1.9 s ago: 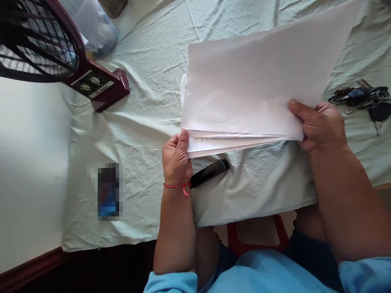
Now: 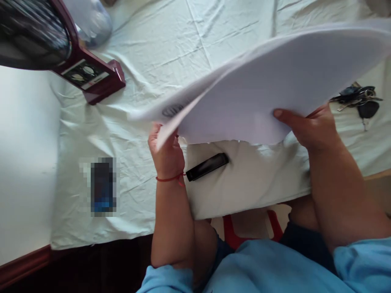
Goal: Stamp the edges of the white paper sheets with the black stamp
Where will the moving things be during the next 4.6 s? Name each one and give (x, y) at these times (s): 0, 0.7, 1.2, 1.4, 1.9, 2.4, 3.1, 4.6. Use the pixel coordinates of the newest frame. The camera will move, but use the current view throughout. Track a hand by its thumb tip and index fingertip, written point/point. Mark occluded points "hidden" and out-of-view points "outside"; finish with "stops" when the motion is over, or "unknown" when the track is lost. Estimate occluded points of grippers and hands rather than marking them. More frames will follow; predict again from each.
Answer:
stack of white paper sheets: (257, 90) (249, 94) (258, 82) (268, 60) (274, 63) (278, 71) (280, 103) (279, 105)
left hand: (175, 122)/(169, 132) (198, 126)/(189, 122) (199, 121)/(197, 136) (199, 116)/(200, 137) (204, 120)/(194, 141) (212, 128)/(202, 138) (217, 143)/(212, 146) (224, 160)/(218, 163)

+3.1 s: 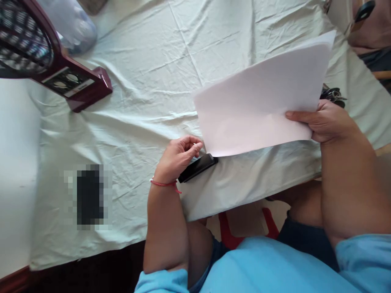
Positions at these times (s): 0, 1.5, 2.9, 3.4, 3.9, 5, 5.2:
stack of white paper sheets: (263, 104) (262, 106) (240, 97) (241, 91) (239, 92) (236, 94) (236, 94)
left hand: (206, 144)/(202, 147) (213, 160)/(208, 163) (193, 126)/(185, 141) (188, 122)/(184, 136) (182, 121)/(182, 134) (178, 121)/(177, 135) (176, 121)/(176, 136)
right hand: (281, 116)/(286, 108) (280, 116)/(286, 109) (262, 101)/(272, 102) (265, 103)/(273, 97) (264, 102)/(271, 99) (264, 106)/(266, 100) (264, 106)/(266, 99)

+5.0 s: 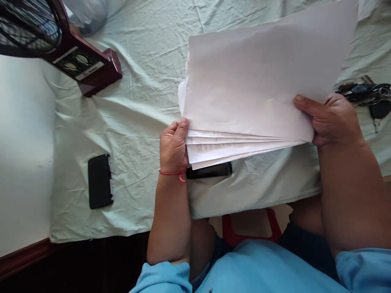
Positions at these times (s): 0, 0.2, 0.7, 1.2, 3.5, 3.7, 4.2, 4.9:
stack of white paper sheets: (258, 86) (258, 86) (252, 56) (251, 90) (252, 74) (252, 71) (252, 80) (264, 90)
left hand: (189, 114)/(187, 128) (188, 114)/(186, 129) (182, 116)/(171, 118) (167, 111)/(172, 114) (194, 121)/(193, 124) (192, 117)/(196, 126) (217, 140)/(198, 144) (217, 138)/(203, 144)
right hand: (290, 102)/(291, 95) (291, 102)/(291, 94) (295, 109)/(297, 89) (290, 108)/(297, 106) (285, 108)/(294, 91) (289, 106)/(299, 90) (289, 101)/(297, 90) (286, 113)/(299, 102)

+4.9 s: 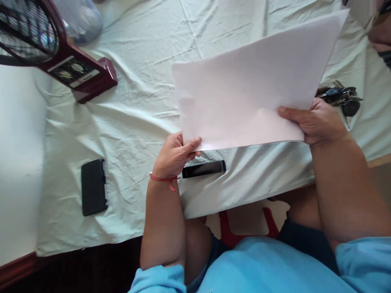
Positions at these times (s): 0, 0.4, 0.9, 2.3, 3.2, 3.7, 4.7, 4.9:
stack of white paper sheets: (250, 94) (274, 103) (284, 100) (273, 107) (254, 90) (244, 93) (241, 98) (240, 98)
left hand: (210, 138)/(197, 144) (213, 150)/(206, 139) (213, 146)/(207, 141) (215, 161)/(204, 163) (198, 133)/(191, 133) (200, 130)/(186, 139) (180, 119)/(176, 134) (188, 125)/(178, 132)
right hand: (271, 113)/(282, 103) (291, 116)/(298, 109) (302, 117)/(311, 106) (294, 120)/(299, 112) (278, 105)/(284, 96) (268, 99)/(275, 97) (266, 101)/(272, 99) (266, 103)/(271, 99)

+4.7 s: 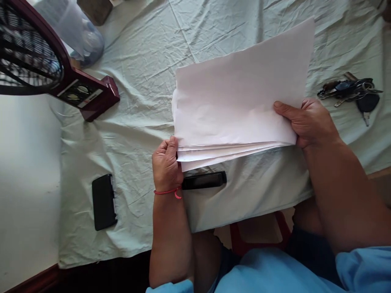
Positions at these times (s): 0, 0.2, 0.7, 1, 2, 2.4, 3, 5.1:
stack of white paper sheets: (239, 104) (239, 104) (238, 103) (239, 102) (242, 95) (233, 88) (225, 98) (238, 93)
left hand: (178, 132)/(177, 146) (187, 136)/(178, 143) (179, 133)/(174, 149) (175, 131)/(175, 145) (176, 130)/(183, 136) (170, 133)/(169, 138) (161, 137)/(158, 140) (182, 136)/(184, 137)

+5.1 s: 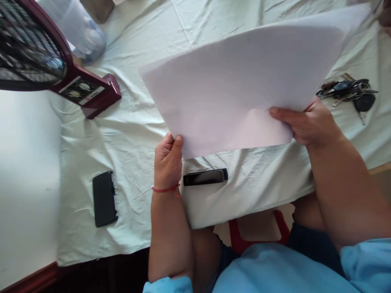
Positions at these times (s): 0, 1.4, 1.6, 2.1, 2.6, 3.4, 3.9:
stack of white paper sheets: (239, 91) (257, 105) (257, 105) (257, 102) (256, 87) (253, 88) (254, 85)
black stapler-like stamp: (205, 177) (188, 158) (189, 159) (193, 162) (201, 169) stops
left hand: (184, 132)/(185, 134) (196, 157)/(194, 154) (195, 156)/(194, 156) (202, 157)/(197, 160) (196, 141)/(186, 142) (192, 133)/(181, 150) (188, 130)/(180, 151)
right hand: (265, 111)/(275, 101) (278, 117)/(282, 107) (277, 117)/(282, 107) (277, 113)/(283, 108) (279, 104)/(286, 95) (277, 101)/(286, 94) (278, 101)/(286, 93)

